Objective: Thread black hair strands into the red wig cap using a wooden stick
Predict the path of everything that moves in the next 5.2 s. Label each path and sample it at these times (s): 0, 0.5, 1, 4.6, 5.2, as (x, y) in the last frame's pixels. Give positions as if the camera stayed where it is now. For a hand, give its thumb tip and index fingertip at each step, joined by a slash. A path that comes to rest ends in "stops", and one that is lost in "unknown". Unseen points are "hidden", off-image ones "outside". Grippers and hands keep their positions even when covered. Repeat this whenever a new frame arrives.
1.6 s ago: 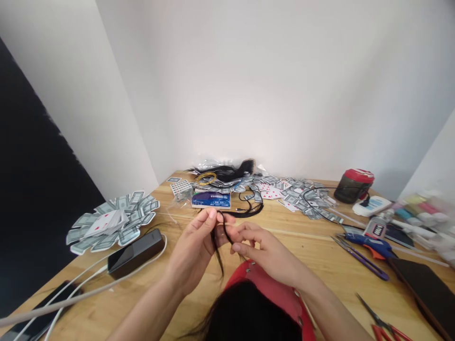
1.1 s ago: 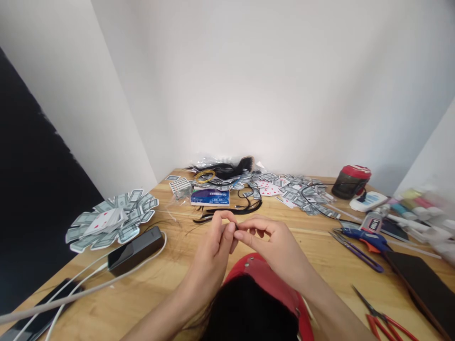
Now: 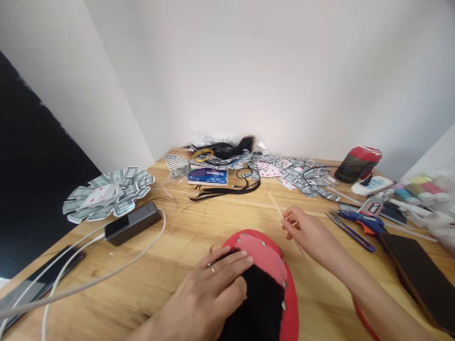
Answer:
long wooden stick: (290, 229) (293, 212) (283, 227) (289, 240) (318, 238)
right hand: (283, 220)/(279, 219) (275, 211)/(279, 215) (256, 238)/(256, 242) (260, 246)/(262, 252) (257, 241)/(264, 255)

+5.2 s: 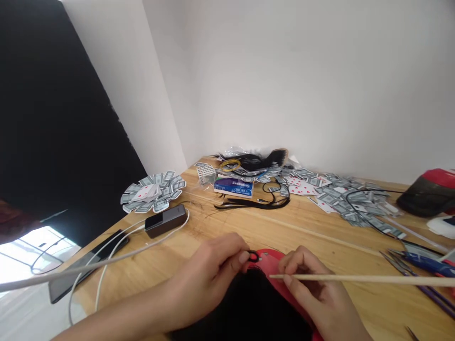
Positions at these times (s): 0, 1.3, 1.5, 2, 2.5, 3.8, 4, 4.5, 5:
long wooden stick: (359, 278) (344, 263) (342, 259) (334, 256) (339, 261) (355, 274) (352, 273) (350, 276) (343, 270)
small bundle of black hair strands: (252, 257) hidden hidden hidden hidden (247, 267) (245, 262) (242, 256) (241, 250)
left hand: (247, 252)/(245, 275) (260, 273)/(256, 281) (247, 279)/(250, 287) (251, 279)/(258, 297) (251, 263)/(254, 285) (248, 261)/(248, 280) (245, 255)/(244, 277) (243, 250)/(243, 270) (243, 247)/(246, 266)
right hand: (282, 264)/(290, 283) (282, 267)/(289, 275) (285, 266)/(292, 275) (284, 264)/(291, 273) (282, 267)/(292, 274) (279, 265)/(288, 279) stops

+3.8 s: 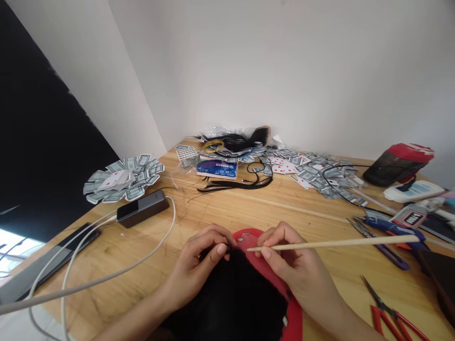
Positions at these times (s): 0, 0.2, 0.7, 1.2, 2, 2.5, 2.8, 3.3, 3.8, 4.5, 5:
long wooden stick: (331, 243) (327, 243) (326, 245) (320, 240) (313, 231) (315, 228) (317, 230) (321, 232) (383, 215) (319, 283) (322, 287)
small bundle of black hair strands: (227, 248) (225, 244) (222, 238) (221, 233) (226, 241) (228, 246) (228, 246) (195, 205) (198, 218) hidden hidden
left hand: (227, 242)/(228, 261) (225, 237)/(224, 258) (223, 233)/(224, 252) (223, 230)/(226, 247) (227, 235)/(228, 254) (230, 240)/(230, 259) (229, 241)/(229, 261) (198, 204)/(198, 212) (197, 218)/(205, 224) (222, 270)/(238, 271) (230, 277)/(238, 284)
right hand: (259, 242)/(267, 254) (258, 244)/(267, 255) (259, 246)/(265, 255) (258, 246)/(266, 254) (260, 238)/(268, 256) (260, 239)/(271, 258) (262, 234)/(270, 252) (263, 231)/(271, 249) (328, 189)/(336, 196) (250, 250)/(242, 249) (250, 247)/(244, 251)

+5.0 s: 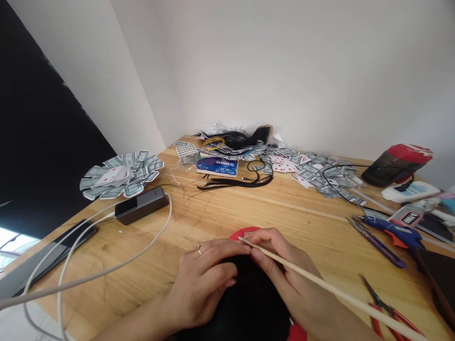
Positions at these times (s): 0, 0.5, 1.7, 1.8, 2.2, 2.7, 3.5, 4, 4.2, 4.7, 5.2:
long wooden stick: (327, 286) (348, 254) (329, 269) (330, 267) (330, 258) (345, 251) (352, 243) (342, 239) (336, 232) (329, 227) (338, 234)
left hand: (234, 276)/(241, 282) (232, 273)/(240, 277) (234, 272)/(238, 278) (234, 272)/(239, 278) (234, 270)/(240, 278) (229, 252)/(243, 254) (246, 249)/(242, 266) (244, 252)/(238, 266) (240, 254)/(240, 264) (224, 268)/(228, 283) (238, 256)/(254, 269)
right hand: (253, 246)/(247, 249) (278, 240)/(278, 246) (270, 254)/(273, 268) (268, 253)/(273, 269) (268, 249)/(274, 267) (264, 249)/(276, 264) (265, 246)/(277, 262) (264, 242)/(275, 258) (264, 239)/(273, 255) (265, 236)/(274, 251) (265, 245)/(274, 255)

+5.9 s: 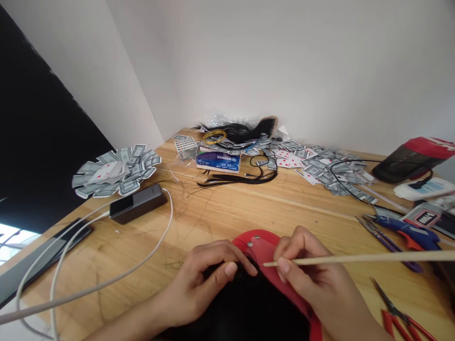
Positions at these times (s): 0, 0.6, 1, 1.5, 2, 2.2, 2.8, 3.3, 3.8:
long wooden stick: (355, 259) (368, 264) (371, 259) (363, 249) (370, 262) (369, 259) (371, 257) (359, 247) (350, 240)
small bundle of black hair strands: (238, 271) (230, 255) (228, 250) (228, 247) (229, 258) (229, 256) (229, 244) (230, 243) (234, 251)
left hand: (239, 262)/(250, 283) (229, 246)/(228, 270) (227, 242)/(226, 264) (229, 238)/(227, 262) (228, 249)/(236, 266) (228, 250)/(237, 266) (230, 239)/(229, 261) (232, 237)/(230, 258) (234, 245)/(233, 268)
right hand: (275, 251)/(287, 269) (271, 253)/(282, 271) (271, 253)/(281, 270) (274, 248)/(282, 268) (272, 252)/(278, 270) (272, 251)/(278, 270) (274, 250)/(278, 269) (274, 246)/(283, 270) (275, 242)/(287, 275)

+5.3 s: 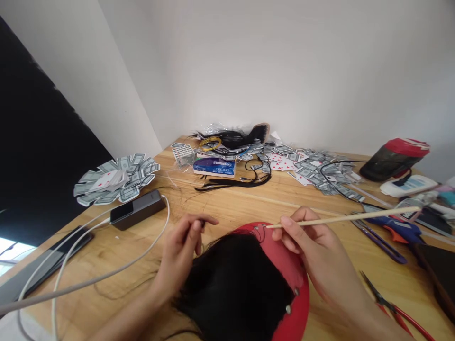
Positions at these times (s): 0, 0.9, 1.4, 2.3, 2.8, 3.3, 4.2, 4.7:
long wooden stick: (341, 219) (354, 256) (356, 261) (326, 286) (334, 241) (312, 272) (309, 228) (298, 249)
small bundle of black hair strands: (201, 224) hidden hidden hidden hidden hidden (219, 268) (208, 282)
red wig cap with black hair: (249, 281) (249, 281) (249, 281) (249, 281) (249, 281) (249, 281) (256, 286) (254, 296)
left hand: (202, 220)/(206, 229) (226, 269)/(237, 279) (229, 274)/(234, 281) (230, 272)/(234, 280) (229, 272)/(233, 283) (230, 272)/(234, 280) (218, 266)/(233, 258) (211, 281)/(217, 284)
right hand: (279, 213)/(290, 237) (282, 228)/(279, 235) (287, 227)/(282, 232) (284, 252)/(269, 257) (280, 207)/(268, 214) (265, 232)/(248, 237) (274, 216)/(269, 232) (261, 229)/(260, 248)

